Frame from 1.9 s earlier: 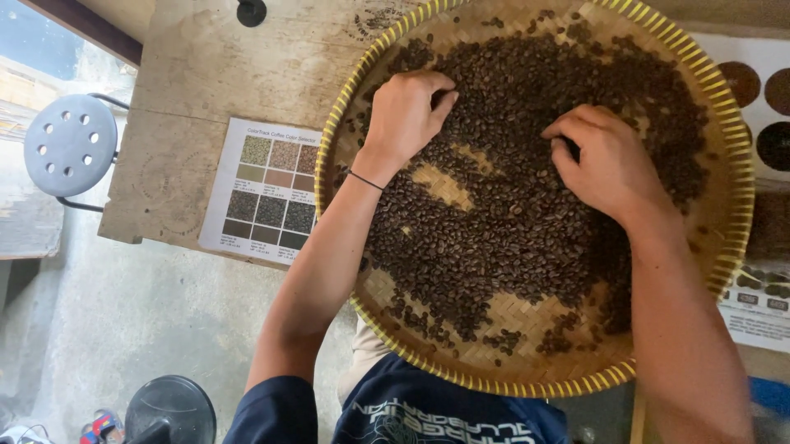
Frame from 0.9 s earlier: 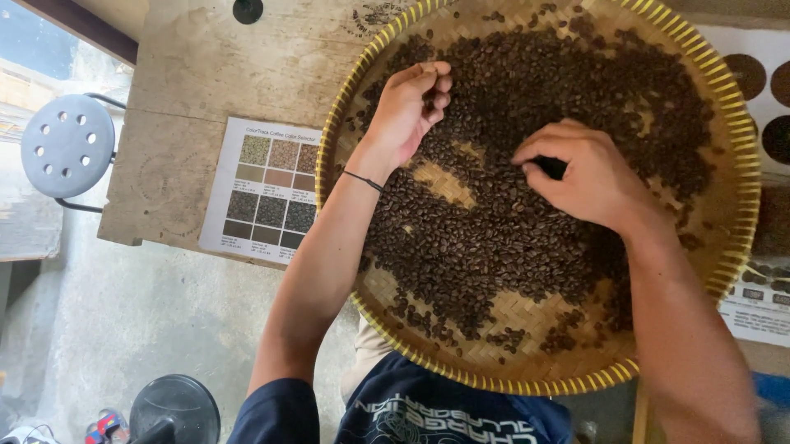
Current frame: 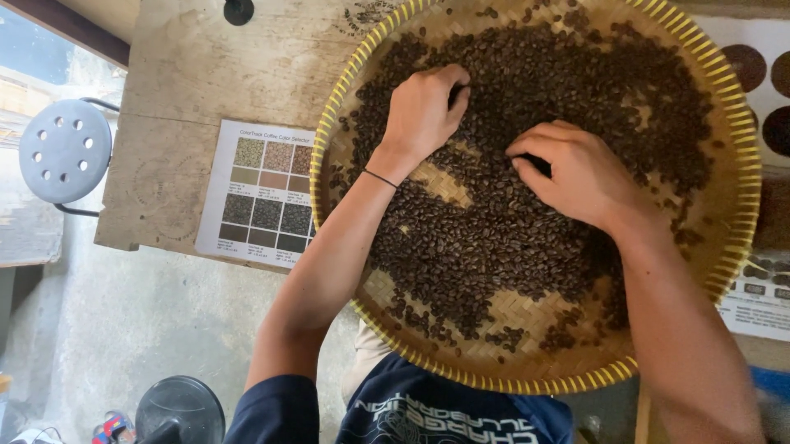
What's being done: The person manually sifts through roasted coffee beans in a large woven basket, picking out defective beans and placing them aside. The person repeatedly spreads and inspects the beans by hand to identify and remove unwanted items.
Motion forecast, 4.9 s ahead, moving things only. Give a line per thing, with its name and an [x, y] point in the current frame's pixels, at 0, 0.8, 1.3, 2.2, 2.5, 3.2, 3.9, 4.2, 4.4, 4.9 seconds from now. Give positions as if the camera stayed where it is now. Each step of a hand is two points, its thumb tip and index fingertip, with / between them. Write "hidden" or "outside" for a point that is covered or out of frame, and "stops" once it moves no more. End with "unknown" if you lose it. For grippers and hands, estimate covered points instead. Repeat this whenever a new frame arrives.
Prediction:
left hand: [461, 87]/[464, 87] [428, 82]/[438, 95] [467, 114]/[472, 107] [473, 91]/[460, 124] [479, 110]/[493, 126] [477, 112]/[472, 132] [489, 96]/[508, 123] [477, 94]/[491, 118] [469, 90]/[476, 120] [487, 105]/[490, 124]
right hand: [517, 164]/[506, 152] [544, 150]/[534, 131] [534, 151]/[527, 134] [543, 151]/[536, 134] [510, 176]/[504, 161] [494, 180]/[492, 162] [524, 137]/[524, 124] [520, 151]/[510, 143] [502, 169]/[508, 152] [505, 167]/[506, 162]

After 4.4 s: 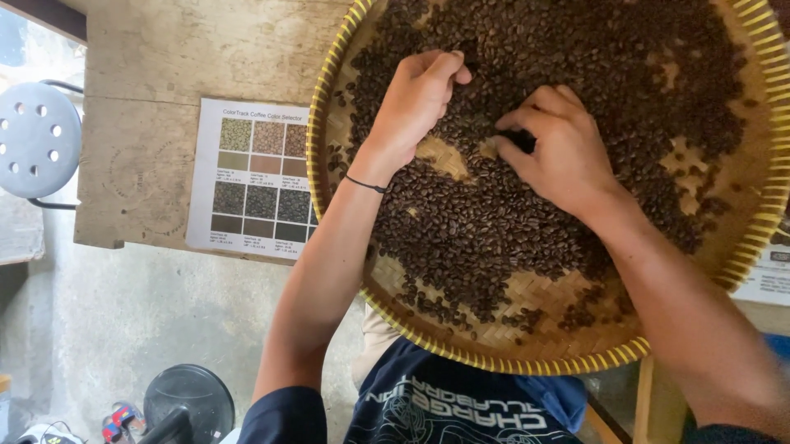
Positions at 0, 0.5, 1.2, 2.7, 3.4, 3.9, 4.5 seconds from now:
left hand: [457, 53]/[466, 89] [478, 71]/[482, 93] [477, 72]/[486, 94] [476, 159]/[472, 158] [435, 61]/[450, 74] [464, 57]/[462, 108] [392, 96]/[388, 110]
right hand: [495, 142]/[502, 123] [499, 140]/[500, 134] [503, 124]/[507, 110] [521, 140]/[513, 133] [449, 164]/[429, 151] [479, 114]/[476, 101] [451, 161]/[445, 149]

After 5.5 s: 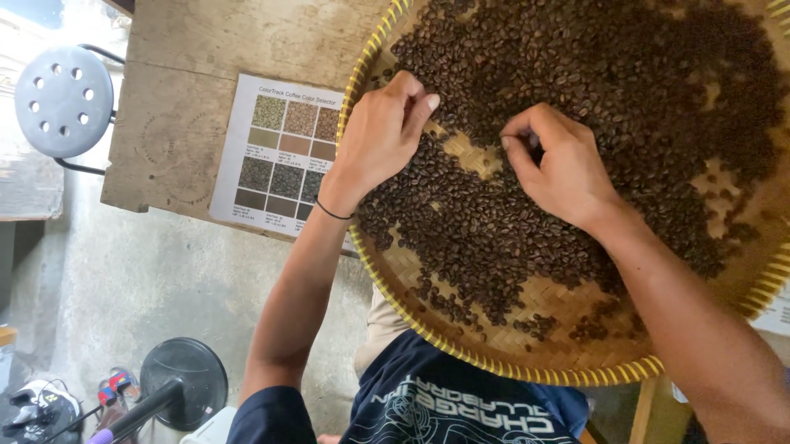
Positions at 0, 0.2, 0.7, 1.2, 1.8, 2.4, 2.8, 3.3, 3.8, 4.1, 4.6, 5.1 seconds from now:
pile of roasted coffee beans: [563, 150] [563, 150] [563, 150] [563, 150] [563, 150] [563, 150] [563, 150] [563, 150] [590, 129] [595, 128] [602, 125] [602, 125]
handful of defective coffee beans: hidden hidden hidden [558, 107] [599, 118] hidden hidden hidden hidden hidden hidden hidden
left hand: [433, 99]/[416, 113] [441, 117]/[426, 121] [458, 92]/[440, 104] [540, 50]/[595, 62] [595, 85]/[639, 13] [614, 118]/[615, 62] [539, 154]/[531, 85] [494, 179]/[480, 124] [542, 230]/[539, 159] [465, 129]/[465, 114] [478, 117]/[476, 116] [469, 81]/[466, 82]
right hand: [509, 147]/[504, 131] [512, 141]/[511, 134] [531, 129]/[532, 118] [625, 66]/[596, 82] [644, 74]/[582, 43] outside outside outside [529, 155]/[506, 110] [534, 153]/[529, 139] [537, 146]/[536, 138] [509, 138]/[505, 121]

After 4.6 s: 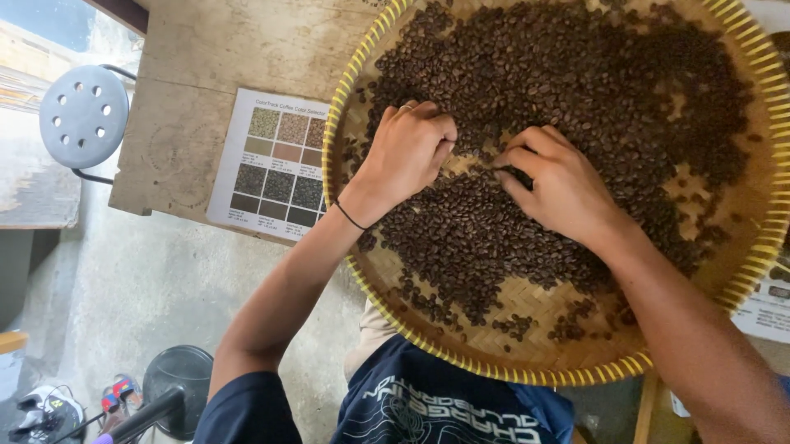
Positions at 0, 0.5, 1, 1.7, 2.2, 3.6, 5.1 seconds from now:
left hand: [448, 146]/[447, 144] [432, 116]/[427, 117] [426, 103]/[422, 110] [499, 147]/[515, 106] [418, 140]/[425, 137] [477, 134]/[467, 127] [564, 184]/[579, 115]
right hand: [500, 174]/[499, 166] [474, 166]/[470, 150] [483, 164]/[481, 150] [514, 141]/[498, 139] [535, 110]/[554, 160] [536, 112]/[504, 126] outside

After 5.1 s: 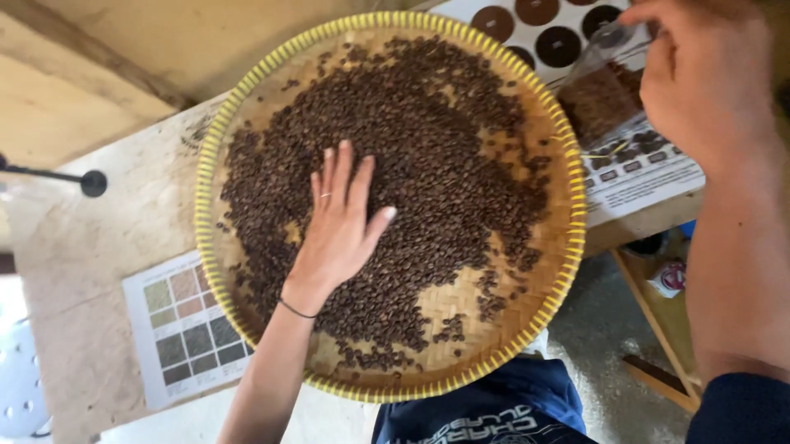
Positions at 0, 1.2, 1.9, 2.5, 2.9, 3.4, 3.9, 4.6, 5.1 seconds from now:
pile of roasted coffee beans: [383, 197] [380, 202] [380, 201] [379, 203] [376, 203] [374, 201] [378, 203] [368, 205] [370, 204]
left hand: [394, 208]/[371, 156] [366, 219]/[374, 193] [255, 188]/[244, 162] [225, 192]/[226, 167] [242, 189]/[244, 164] [290, 190]/[284, 159] [349, 207]/[332, 165] [264, 188]/[263, 162] [297, 196]/[308, 182]
right hand: [654, 36]/[624, 21] [415, 79]/[399, 78] [318, 279]/[295, 225] [324, 328]/[284, 289] [325, 241]/[303, 189] [380, 173]/[352, 148] [399, 116]/[382, 115] [357, 158]/[333, 141] [378, 187]/[359, 185]

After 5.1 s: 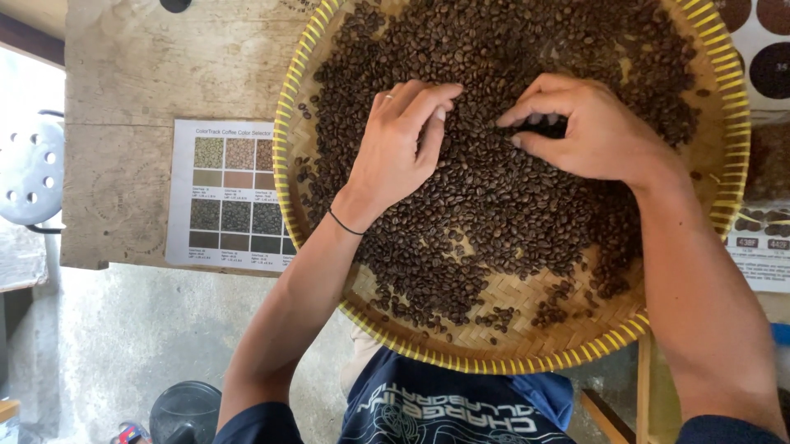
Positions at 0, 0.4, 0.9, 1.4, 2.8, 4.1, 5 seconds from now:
left hand: [434, 108]/[459, 97] [385, 76]/[393, 49] [376, 71]/[386, 45] [430, 107]/[448, 96] [447, 118]/[451, 108] [460, 157]/[460, 155] [400, 75]/[407, 77]
right hand: [520, 138]/[497, 126] [439, 158]/[455, 90] [404, 232]/[388, 165] [479, 132]/[461, 123] [486, 107]/[483, 102] [510, 94]/[496, 93] [459, 187]/[451, 178]

